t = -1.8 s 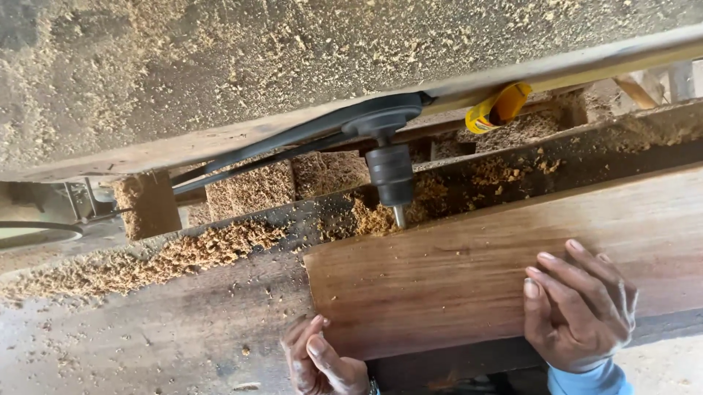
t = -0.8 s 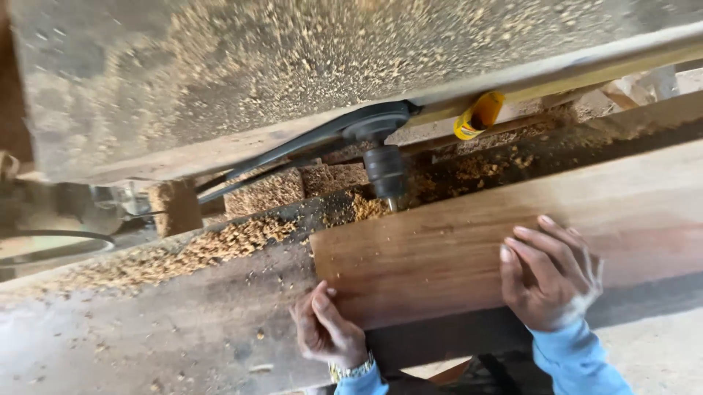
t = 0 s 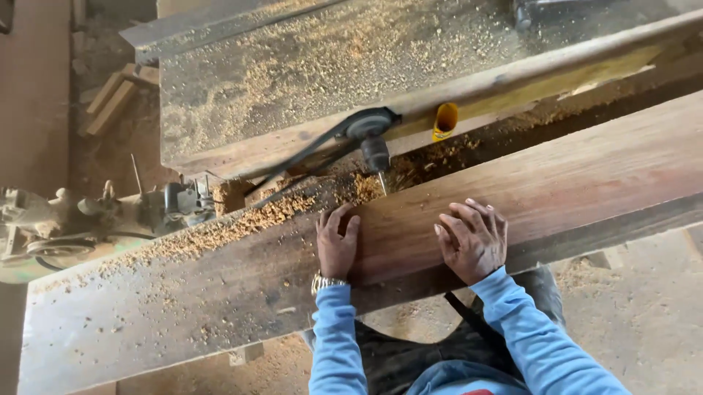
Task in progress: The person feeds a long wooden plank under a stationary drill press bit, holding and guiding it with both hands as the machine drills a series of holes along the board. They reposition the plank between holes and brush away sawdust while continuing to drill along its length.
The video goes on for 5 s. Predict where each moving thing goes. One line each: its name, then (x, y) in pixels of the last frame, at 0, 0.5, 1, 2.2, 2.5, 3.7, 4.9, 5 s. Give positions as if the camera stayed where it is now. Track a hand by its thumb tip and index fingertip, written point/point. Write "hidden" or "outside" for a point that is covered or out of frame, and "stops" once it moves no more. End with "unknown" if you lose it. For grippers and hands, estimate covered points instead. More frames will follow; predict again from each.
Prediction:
long reddish-brown wooden plank: (522, 200) (497, 184) (454, 193) (482, 203) (481, 208) (430, 235) (425, 233) (424, 232)
left hand: (356, 219)/(348, 205) (329, 247)/(336, 237) (313, 250)/(327, 242) (350, 221)/(330, 196) (355, 226)/(341, 204) (356, 266)/(339, 252) (351, 252)/(336, 239) (351, 251)/(336, 237)
right hand: (440, 227)/(444, 215) (436, 201)/(442, 197) (434, 202)/(436, 201) (428, 205)/(432, 184) (423, 203)/(429, 176) (428, 242)/(435, 212) (431, 242)/(431, 207) (429, 239)/(430, 205)

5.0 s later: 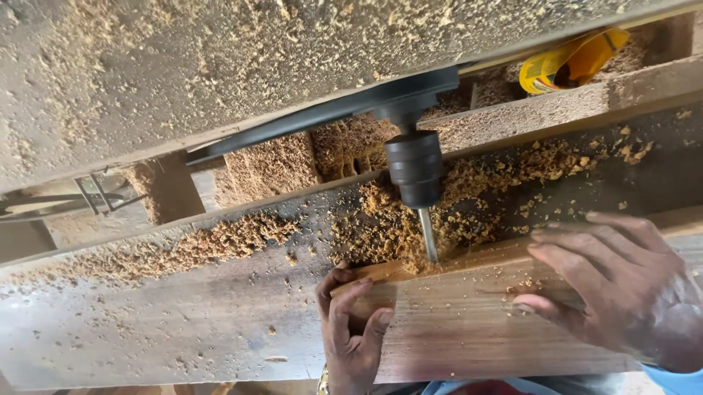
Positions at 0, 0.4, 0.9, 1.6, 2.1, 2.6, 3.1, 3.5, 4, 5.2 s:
long reddish-brown wooden plank: (527, 313) (540, 313) (571, 313) (609, 316) (593, 339) (562, 331) (543, 317) (540, 308) (556, 308) (554, 331)
left hand: (395, 313)/(369, 284) (392, 312)/(369, 280) (392, 305)/(368, 271) (386, 292)/(361, 247) (395, 317)/(367, 280) (394, 329)/(371, 300) (391, 315)/(367, 286) (389, 304)/(365, 275) (384, 300)/(360, 265) (390, 326)/(364, 294)
right hand: (529, 308)/(540, 244) (530, 306)/(541, 246) (537, 356)/(546, 352) (553, 341)/(564, 354) (541, 354)/(558, 364) (534, 358)/(544, 365) (534, 349)/(545, 355) (536, 344)/(546, 349) (540, 338)/(549, 347) (532, 361)/(544, 369)

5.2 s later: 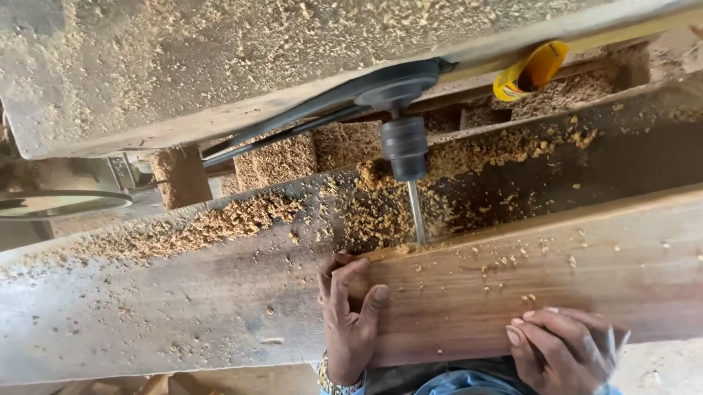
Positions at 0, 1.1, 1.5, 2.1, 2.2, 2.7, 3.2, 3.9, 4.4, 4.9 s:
long reddish-brown wooden plank: (527, 285) (515, 273) (516, 272) (525, 268) (525, 267) (525, 267) (527, 264) (529, 258) (535, 255) (583, 277)
left hand: (387, 288)/(365, 262) (383, 271)/(363, 246) (382, 269)/(364, 244) (385, 265)/(368, 238) (384, 264)/(367, 237) (386, 263)/(367, 234) (384, 260)/(367, 231) (388, 253)/(368, 224) (388, 244)/(370, 216) (392, 253)/(373, 221)
right hand: (512, 321)/(522, 325) (512, 306)/(523, 314) (517, 300)/(529, 312) (524, 295)/(534, 310) (524, 294)/(536, 309) (526, 291)/(537, 306) (526, 289)/(536, 301) (532, 285)/(538, 295) (535, 279)/(544, 290) (544, 287)/(551, 297)

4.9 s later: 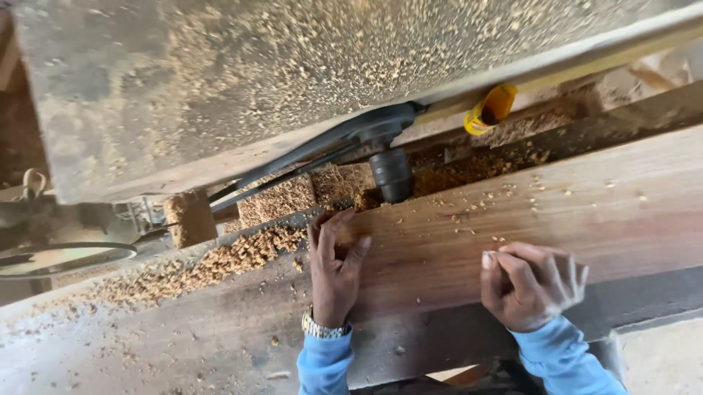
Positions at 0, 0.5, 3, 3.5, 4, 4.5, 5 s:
long reddish-brown wooden plank: (516, 233) (534, 247) (492, 342) (498, 329) (507, 312) (502, 322) (525, 345)
left hand: (369, 238)/(351, 213) (369, 255)/(350, 232) outside outside/(311, 378) outside/(348, 382) (376, 379)/(359, 365) outside/(372, 389)
right hand: (492, 250)/(498, 257) (487, 268)/(488, 262) (530, 312)/(499, 298) unknown

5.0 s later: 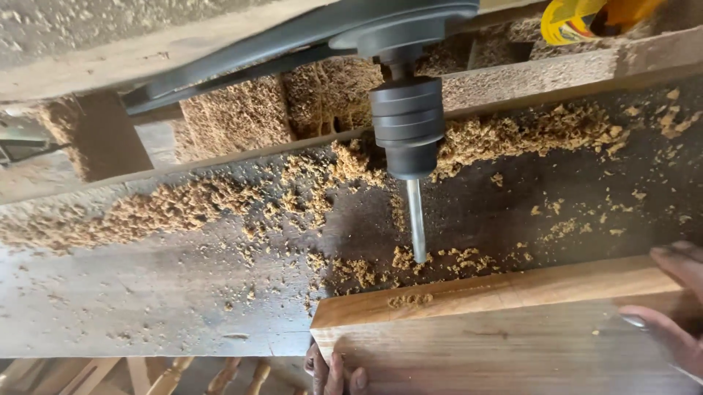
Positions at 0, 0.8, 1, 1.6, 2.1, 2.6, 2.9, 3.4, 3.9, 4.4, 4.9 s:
long reddish-brown wooden plank: (522, 335) (525, 325) (524, 320) (529, 316) (531, 313) (535, 314) (529, 316) (580, 342) outside outside outside
left hand: (358, 368)/(334, 353) (358, 357)/(332, 342) (356, 349)/(330, 332) (357, 346)/(333, 331) (360, 343)/(333, 330) (363, 343)/(336, 329) (351, 341)/(327, 330) (341, 318)/(319, 303) (314, 367)/(310, 336) (278, 369)/(291, 321) (276, 355)/(296, 310)
right hand: (631, 310)/(666, 259) (621, 296)/(669, 247) (622, 284)/(672, 235) (633, 277)/(679, 234) (637, 277)/(689, 231) (642, 281)/(688, 231) (631, 268)/(673, 236) (549, 347)/(621, 291) (477, 369)/(482, 334) (487, 358)/(475, 331) (483, 355)/(475, 322)

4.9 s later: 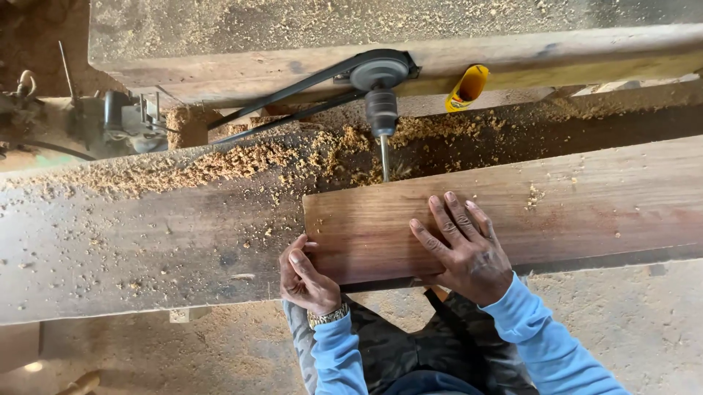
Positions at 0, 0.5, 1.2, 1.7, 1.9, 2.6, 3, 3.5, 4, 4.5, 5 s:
long reddish-brown wooden plank: (505, 215) (507, 213) (508, 213) (508, 209) (508, 208) (501, 203) (501, 201) (502, 199) (524, 210) (543, 221) (536, 228)
left hand: (293, 251)/(303, 237) (293, 244)/(305, 232) (295, 239)/(307, 229) (298, 234)/(307, 225) (297, 231)/(307, 223) (296, 227)/(306, 221) (297, 225)/(306, 218) (296, 224)/(304, 217) (304, 229)/(309, 221) (344, 204)/(336, 184) (304, 257)/(301, 237)
right hand: (423, 280)/(412, 224) (428, 278)/(413, 222) (429, 272)/(416, 218) (428, 272)/(416, 216) (429, 270)/(416, 217) (434, 268)/(411, 215) (436, 266)/(409, 213) (433, 261)/(411, 213) (434, 273)/(416, 223) (427, 285)/(420, 234) (426, 291)/(419, 242)

